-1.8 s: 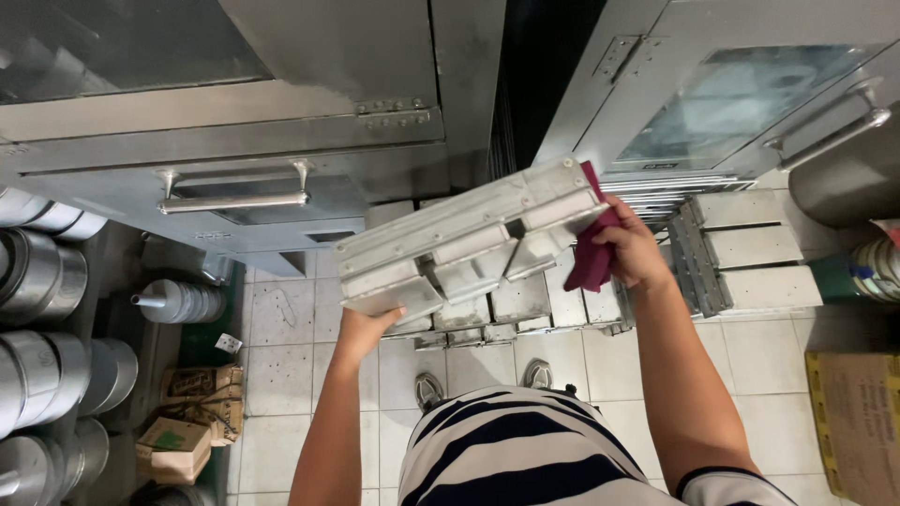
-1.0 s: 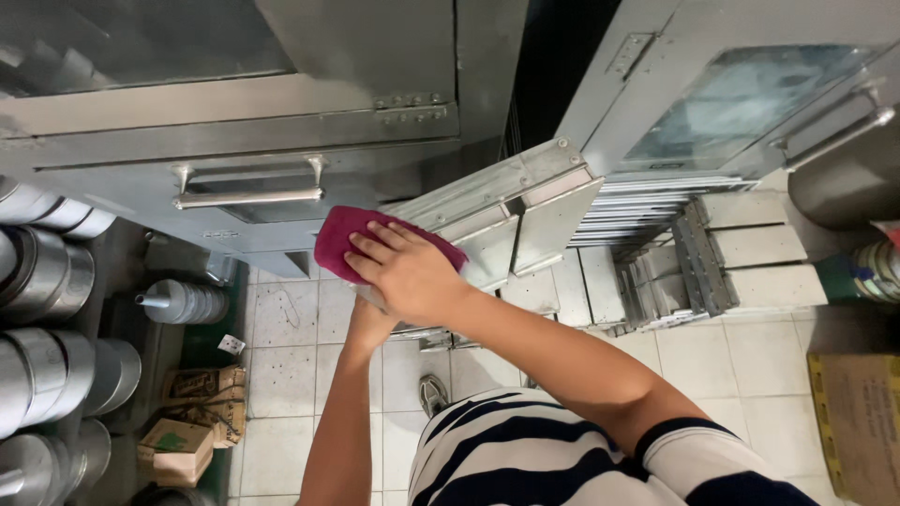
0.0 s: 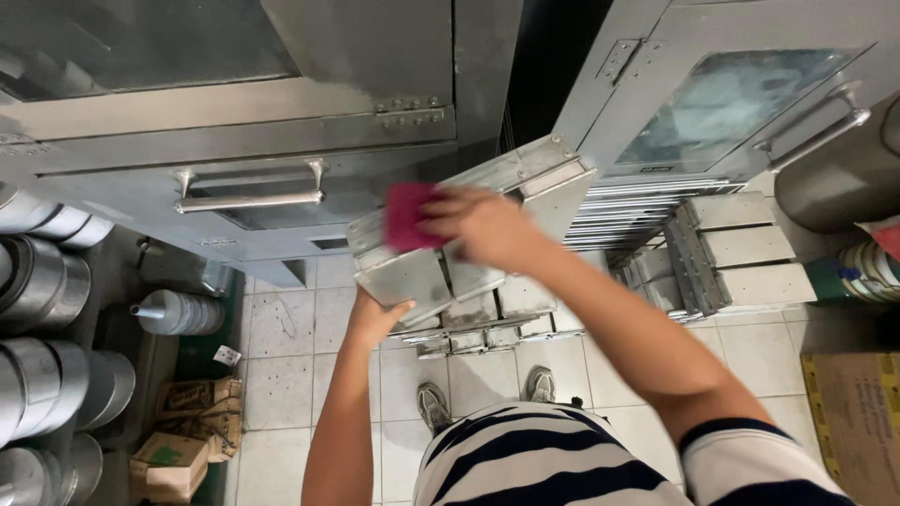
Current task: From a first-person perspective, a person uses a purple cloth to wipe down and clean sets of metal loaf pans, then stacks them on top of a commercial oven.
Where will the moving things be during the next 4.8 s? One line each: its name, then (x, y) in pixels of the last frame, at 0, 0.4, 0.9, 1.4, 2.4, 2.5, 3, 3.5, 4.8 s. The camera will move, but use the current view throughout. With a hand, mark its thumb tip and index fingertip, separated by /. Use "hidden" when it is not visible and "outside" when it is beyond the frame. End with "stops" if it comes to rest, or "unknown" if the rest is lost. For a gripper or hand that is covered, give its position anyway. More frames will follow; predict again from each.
metal three-loaf pan set: (472, 233) (473, 235) (470, 226) (474, 254) (469, 252) (462, 255) (449, 263) (428, 273) (422, 270)
purple cloth: (413, 216) (591, 170) (631, 219) (618, 337) (564, 306) (547, 308) (522, 288) (454, 233) (445, 225)
left hand: (415, 310)/(376, 282) (418, 314)/(379, 280) (397, 284)/(365, 252) (337, 204)/(352, 202) (484, 265)/(410, 238) (477, 260)/(403, 238) (454, 277)/(387, 231) (424, 291)/(361, 247) (419, 287)/(357, 240)
right hand: (457, 249)/(429, 237) (613, 178)/(590, 153) (647, 222)/(650, 207) (630, 360)/(633, 331) (566, 313)/(560, 285) (550, 320)/(540, 289) (515, 294)/(506, 275) (450, 219)/(448, 204) (441, 218)/(442, 192)

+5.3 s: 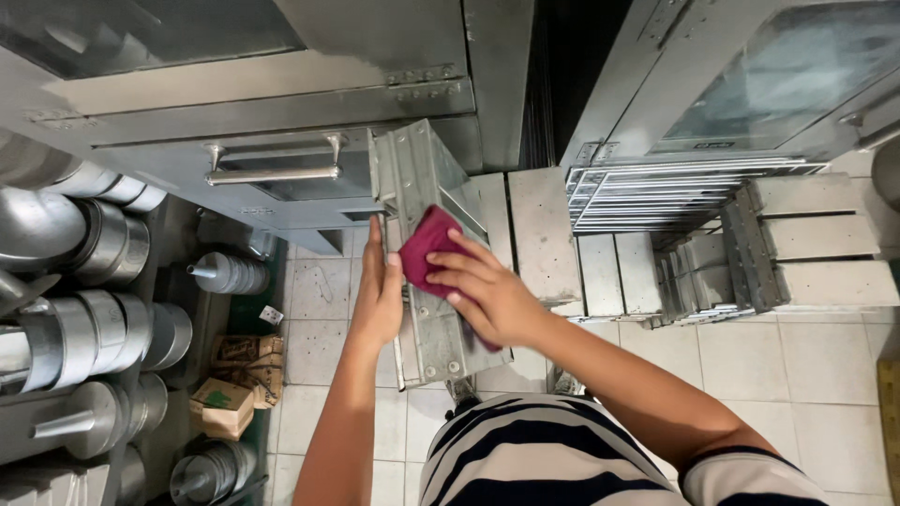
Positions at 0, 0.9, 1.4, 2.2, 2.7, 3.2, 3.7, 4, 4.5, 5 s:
metal three-loaf pan set: (433, 256) (432, 249) (432, 247) (435, 254) (429, 253) (430, 245) (441, 244) (441, 241) (446, 245) (458, 247)
purple cloth: (433, 256) (488, 257) (497, 285) (474, 215) (488, 253) (477, 286) (455, 195) (455, 281) (412, 161) (432, 152)
left hand: (396, 260)/(375, 224) (394, 246)/(373, 214) (397, 246)/(374, 216) (398, 253)/(374, 221) (395, 254)/(373, 220) (403, 243)/(382, 211) (390, 238)/(391, 206) (393, 246)/(397, 211) (402, 234)/(398, 205) (423, 235)/(415, 208)
right hand: (449, 299)/(428, 281) (489, 258)/(490, 237) (496, 301)/(496, 269) (472, 199)/(473, 180) (484, 260)/(487, 236) (480, 306)/(471, 260) (458, 228)/(437, 210) (462, 339)/(447, 326) (411, 156)/(407, 150) (440, 196)/(433, 185)

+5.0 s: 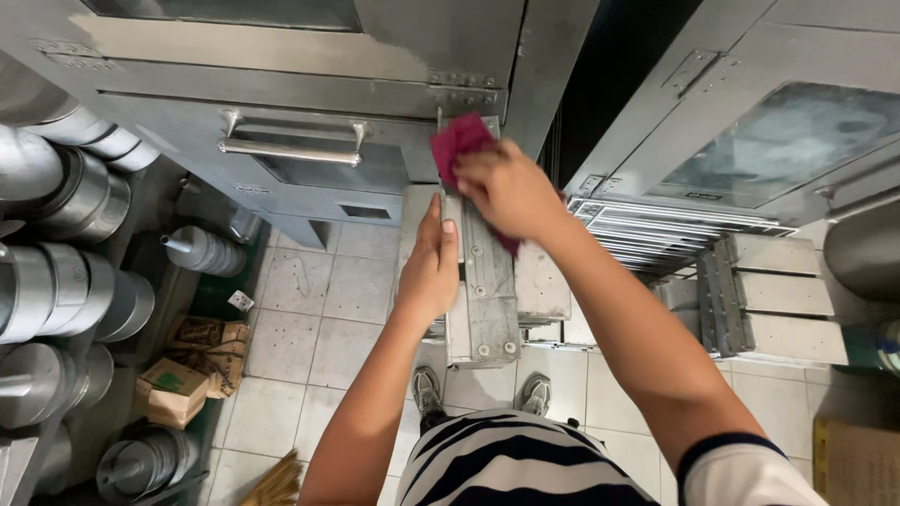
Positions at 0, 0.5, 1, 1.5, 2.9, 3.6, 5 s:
metal three-loaf pan set: (478, 246) (489, 235) (479, 235) (480, 238) (474, 237) (478, 237) (445, 254)
purple cloth: (464, 152) (485, 314) (461, 305) (506, 186) (585, 284) (531, 267) (472, 234)
left hand: (449, 228)/(439, 203) (462, 221)/(453, 200) (452, 222)/(443, 201) (447, 221)/(443, 203) (443, 228)/(438, 205) (444, 226)/(438, 205) (391, 243)/(393, 229)
right hand: (465, 195)/(459, 184) (503, 368)/(488, 358) (476, 361)/(464, 343) (514, 208)/(518, 175) (583, 275)/(544, 267) (527, 272)/(532, 254) (477, 238)/(480, 212)

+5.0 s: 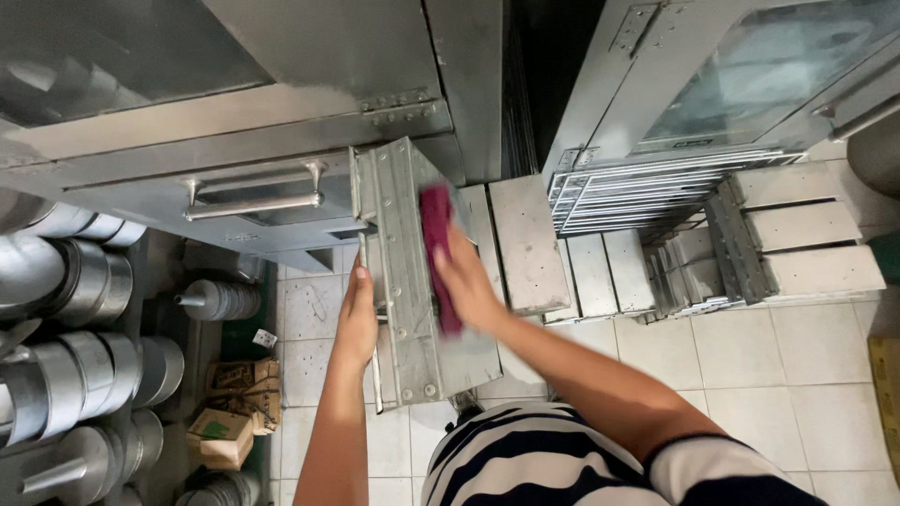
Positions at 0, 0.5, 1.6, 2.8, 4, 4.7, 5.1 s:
metal three-loaf pan set: (418, 275) (414, 276) (417, 273) (407, 263) (428, 267) (444, 255) (446, 256)
purple cloth: (439, 250) (435, 215) (475, 267) (421, 288) (463, 233) (476, 244) (486, 262)
left hand: (358, 280)/(362, 261) (361, 278)/(362, 261) (364, 269)/(367, 252) (372, 261)/(371, 237) (394, 249)/(388, 230) (407, 237)/(396, 222) (414, 242)/(402, 224)
right hand: (443, 255)/(444, 224) (434, 218)/(443, 194) (472, 251)/(481, 237) (434, 311)/(414, 281) (466, 222)/(465, 195) (484, 228)/(474, 196) (485, 237)/(475, 226)

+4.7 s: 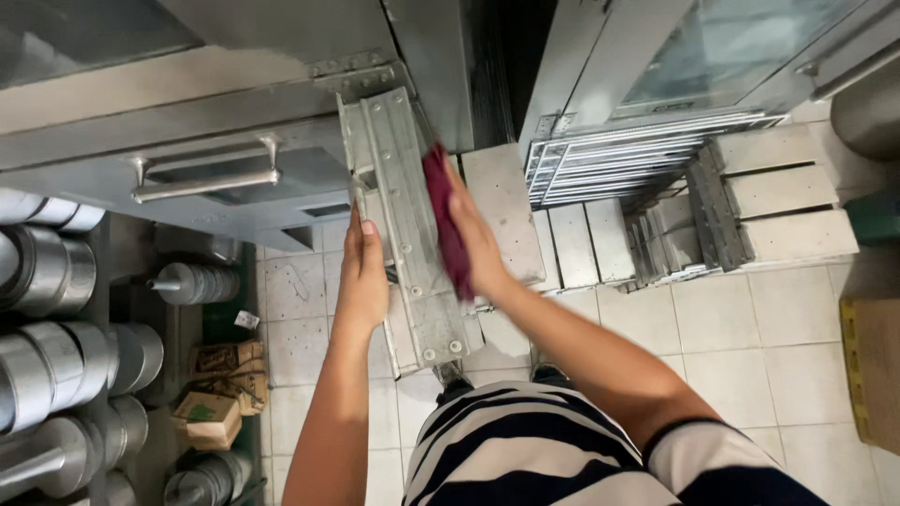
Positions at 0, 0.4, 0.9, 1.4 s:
purple cloth: (446, 222) (462, 240) (470, 271) (400, 129)
right hand: (453, 205)/(443, 170) (459, 214)/(449, 202) (446, 280)/(445, 235) (402, 118)/(395, 87)

